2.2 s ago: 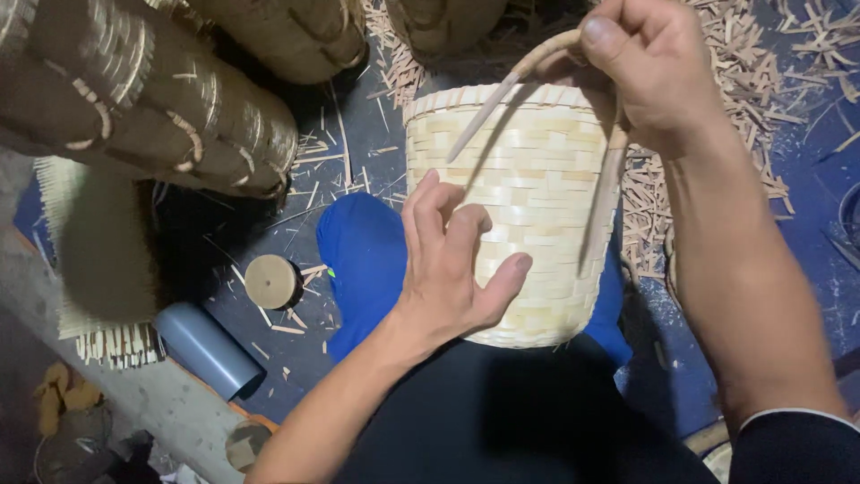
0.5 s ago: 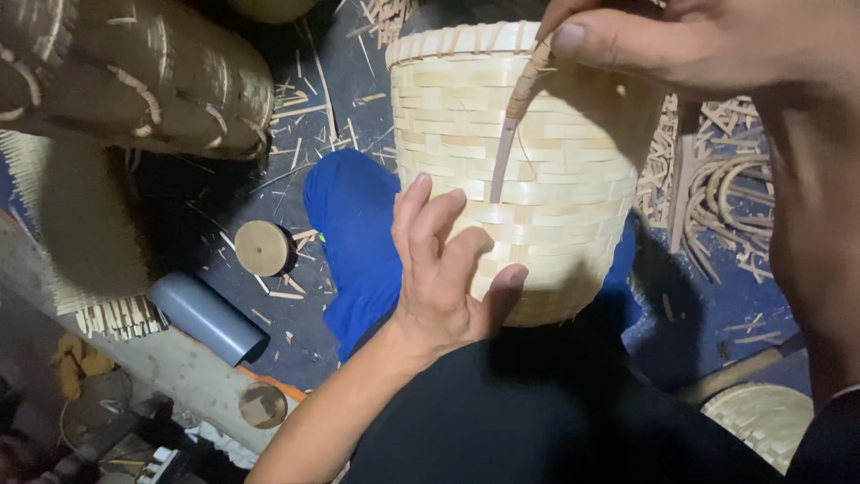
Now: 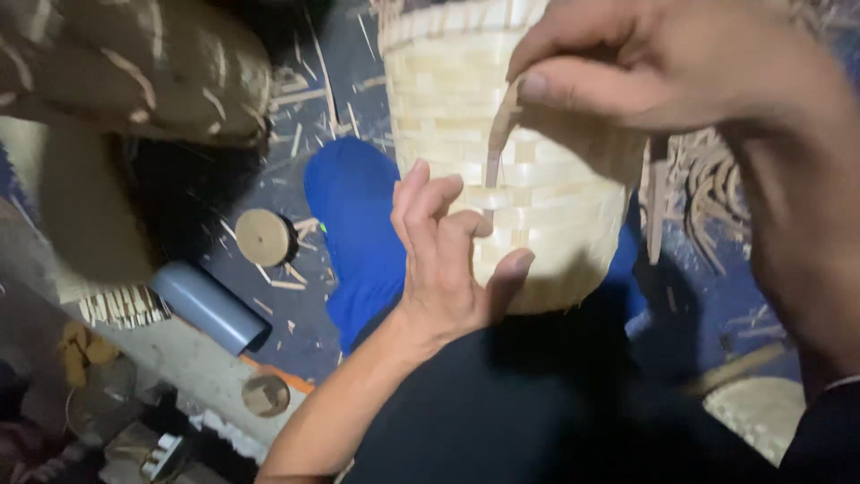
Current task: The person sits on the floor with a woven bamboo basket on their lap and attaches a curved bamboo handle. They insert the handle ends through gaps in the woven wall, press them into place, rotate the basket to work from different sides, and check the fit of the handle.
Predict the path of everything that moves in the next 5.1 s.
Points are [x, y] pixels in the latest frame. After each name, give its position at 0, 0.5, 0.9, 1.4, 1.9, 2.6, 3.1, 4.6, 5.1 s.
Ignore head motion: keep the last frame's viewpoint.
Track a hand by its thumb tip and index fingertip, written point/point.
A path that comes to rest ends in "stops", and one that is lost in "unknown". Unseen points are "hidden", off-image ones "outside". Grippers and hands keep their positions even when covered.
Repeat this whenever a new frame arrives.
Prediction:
pale woven bamboo basket: [511, 161] [510, 186] [516, 181] [512, 192] [502, 192] [508, 195] [502, 198] [508, 195] [491, 176]
curved bamboo handle: [558, 65] [549, 68] [534, 56] [546, 52] [553, 29] outside outside [516, 50] [485, 16]
left hand: [528, 253]/[481, 219] [506, 109]/[481, 11] [500, 109]/[474, 14] [522, 98]/[487, 71] [467, 119]/[477, 25] [484, 133]/[495, 43] [485, 140]/[493, 68] [465, 108]/[456, 20] [430, 46]/[447, 19]
right hand: [536, 88]/[527, 83] [601, 123]/[571, 5] [577, 90]/outside [542, 58]/[528, 23] [556, 46]/[535, 7] outside outside [502, 82]/[484, 69] [567, 115]/[546, 35]

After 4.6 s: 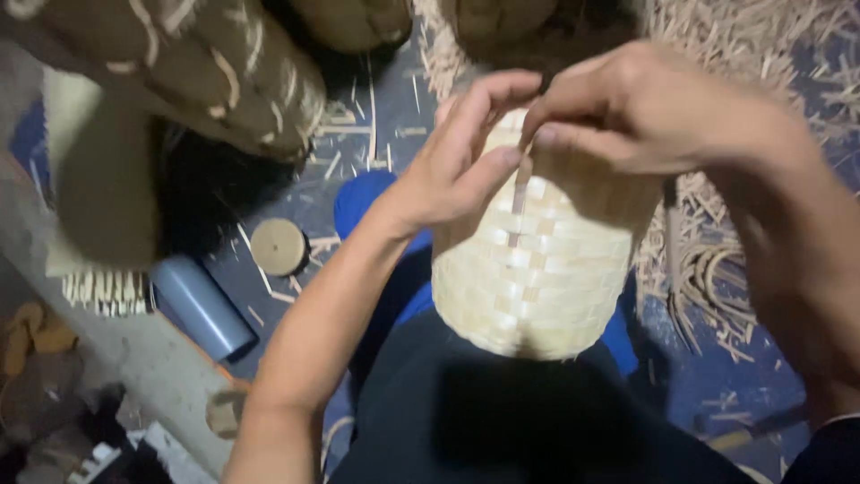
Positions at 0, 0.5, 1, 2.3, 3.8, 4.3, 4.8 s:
pale woven bamboo basket: [537, 231] [527, 211] [533, 199] [526, 194] [532, 207] [549, 209] [539, 229]
curved bamboo handle: [564, 114] [544, 84] [542, 75] [527, 62] [520, 76] [535, 93] [541, 108]
left hand: [513, 152]/[521, 82] [500, 97]/[514, 79] [510, 70]/[523, 69] [497, 58]/[513, 63] [480, 60]/[522, 73] [507, 63]/[534, 91] [518, 80]/[527, 100]
right hand: [550, 136]/[534, 124] [595, 174]/[587, 109] [588, 188]/[581, 109] [565, 182]/[567, 148] [531, 100]/[554, 96] [552, 122]/[584, 144] [553, 133]/[588, 141]

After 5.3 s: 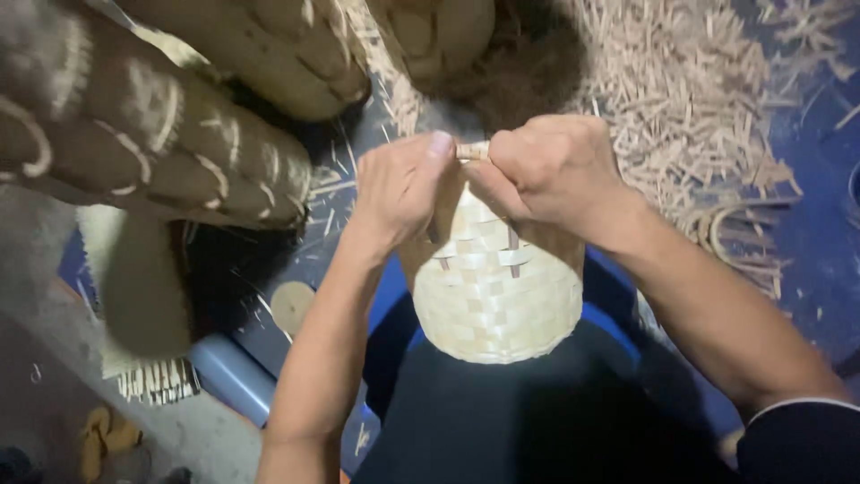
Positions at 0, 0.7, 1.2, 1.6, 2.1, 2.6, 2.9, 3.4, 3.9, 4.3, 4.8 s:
pale woven bamboo basket: [492, 249] [577, 246] [572, 255] [554, 239] [471, 273] [473, 273] [474, 268] [476, 265] [477, 271] [476, 266] [518, 236]
curved bamboo handle: [470, 151] [453, 217] [461, 245] [416, 241] [488, 156] [514, 135] [521, 129] [536, 131] [517, 157] [501, 163] [409, 175]
left hand: [439, 143]/[438, 162] [464, 242]/[460, 201] [475, 261]/[461, 234] [436, 278]/[406, 231] [466, 206]/[455, 145] [472, 196]/[459, 160] [476, 224]/[459, 159] [485, 234]/[457, 160] [488, 255]/[457, 164] [477, 257]/[455, 160] [426, 239]/[419, 196]
right hand: [471, 166]/[516, 173] [586, 221]/[569, 141] [573, 233]/[551, 153] [580, 177]/[555, 142] [484, 179]/[455, 128] [492, 149]/[486, 138] [501, 147]/[495, 136] [522, 147]/[515, 135] [501, 175]/[493, 158] [485, 192]/[479, 177] [507, 154]/[484, 122]

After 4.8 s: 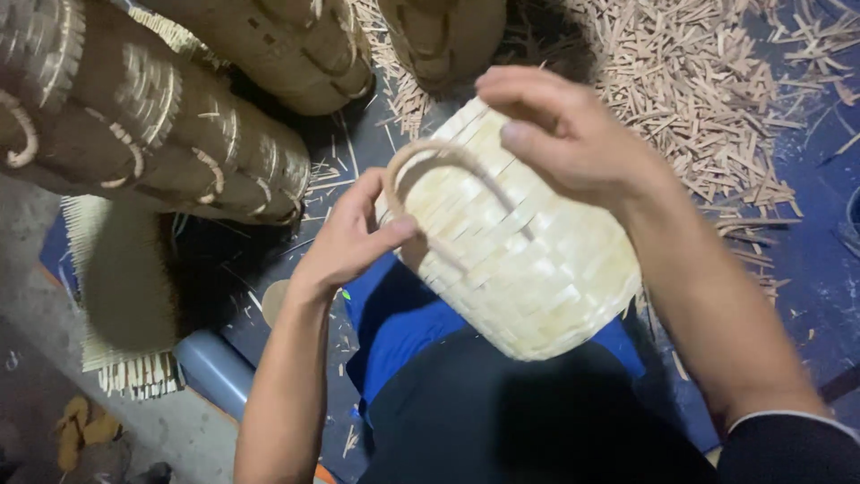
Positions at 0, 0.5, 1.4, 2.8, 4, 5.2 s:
curved bamboo handle: [400, 159] [382, 224] [417, 257] [415, 258] [424, 270] [396, 220]
left hand: [416, 228]/[410, 182] [392, 237]/[395, 218] [427, 259]/[419, 246] [430, 260]/[426, 243] [441, 273]/[434, 253] [444, 264]/[385, 215]
right hand: [506, 141]/[483, 105] [584, 173]/[552, 127] [570, 213]/[548, 161] [608, 211]/[569, 180] [594, 229]/[562, 186] [611, 180]/[589, 154]

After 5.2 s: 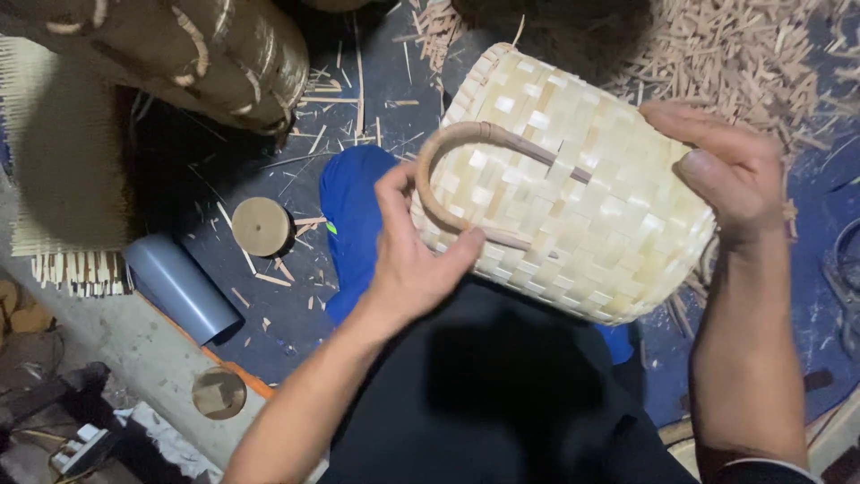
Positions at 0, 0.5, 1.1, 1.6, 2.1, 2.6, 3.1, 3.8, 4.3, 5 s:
pale woven bamboo basket: [564, 186] [495, 241] [513, 209] [513, 219] [512, 224] [508, 214] [524, 196] [529, 198] [524, 193] [509, 211]
curved bamboo handle: [426, 168] [519, 117] [548, 80] [558, 95] [557, 125] [559, 118] [580, 106] [575, 105] [558, 133] [567, 109]
left hand: [472, 228]/[414, 159] [456, 199]/[489, 63] [468, 174]/[479, 83] [477, 186]/[487, 93] [492, 206]/[506, 100] [501, 199]/[499, 100] [506, 285]/[479, 239] [509, 285]/[483, 241] [519, 273]/[480, 240] [482, 139]/[476, 77]
right hand: [676, 168]/[655, 133] [571, 133]/[546, 81] [617, 134]/[598, 70] [588, 185]/[602, 89] [515, 160]/[520, 144] [532, 161]/[529, 135] [552, 130]/[545, 105] [548, 121]/[540, 104] [538, 156]/[529, 131] [612, 101]/[594, 84]

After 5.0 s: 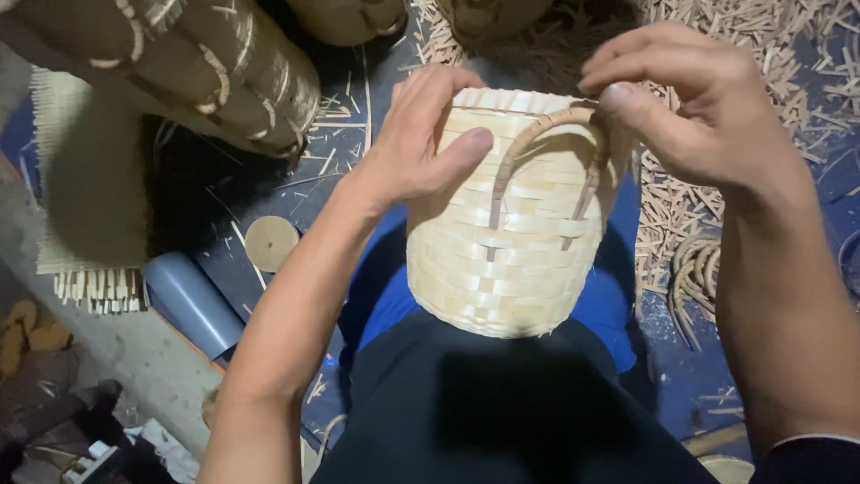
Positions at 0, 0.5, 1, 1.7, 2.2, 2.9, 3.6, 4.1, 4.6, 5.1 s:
pale woven bamboo basket: [511, 212] [512, 205] [545, 186] [587, 206] [575, 203] [552, 194] [561, 184] [559, 192] [561, 192] [584, 184]
curved bamboo handle: [564, 116] [553, 104] [516, 85] [511, 117] [516, 140] [470, 126] [452, 186] [447, 205] [450, 225] [471, 210]
left hand: [485, 144]/[478, 87] [488, 188]/[480, 66] [486, 88]/[505, 67] [537, 130]/[537, 121] [543, 146]/[544, 139] [494, 131]/[497, 126] [450, 208]/[459, 160] [461, 219]/[439, 151] [492, 226]/[458, 211] [486, 244]/[454, 156]
right hand: [605, 104]/[588, 90] [582, 123]/[602, 119] [642, 93]/[626, 102] [592, 67]/[607, 82] [577, 68]/[590, 84] [591, 63]/[591, 42] [696, 141]/[651, 127] [692, 147]/[649, 133] [685, 184]/[662, 138] [730, 172]/[683, 146]

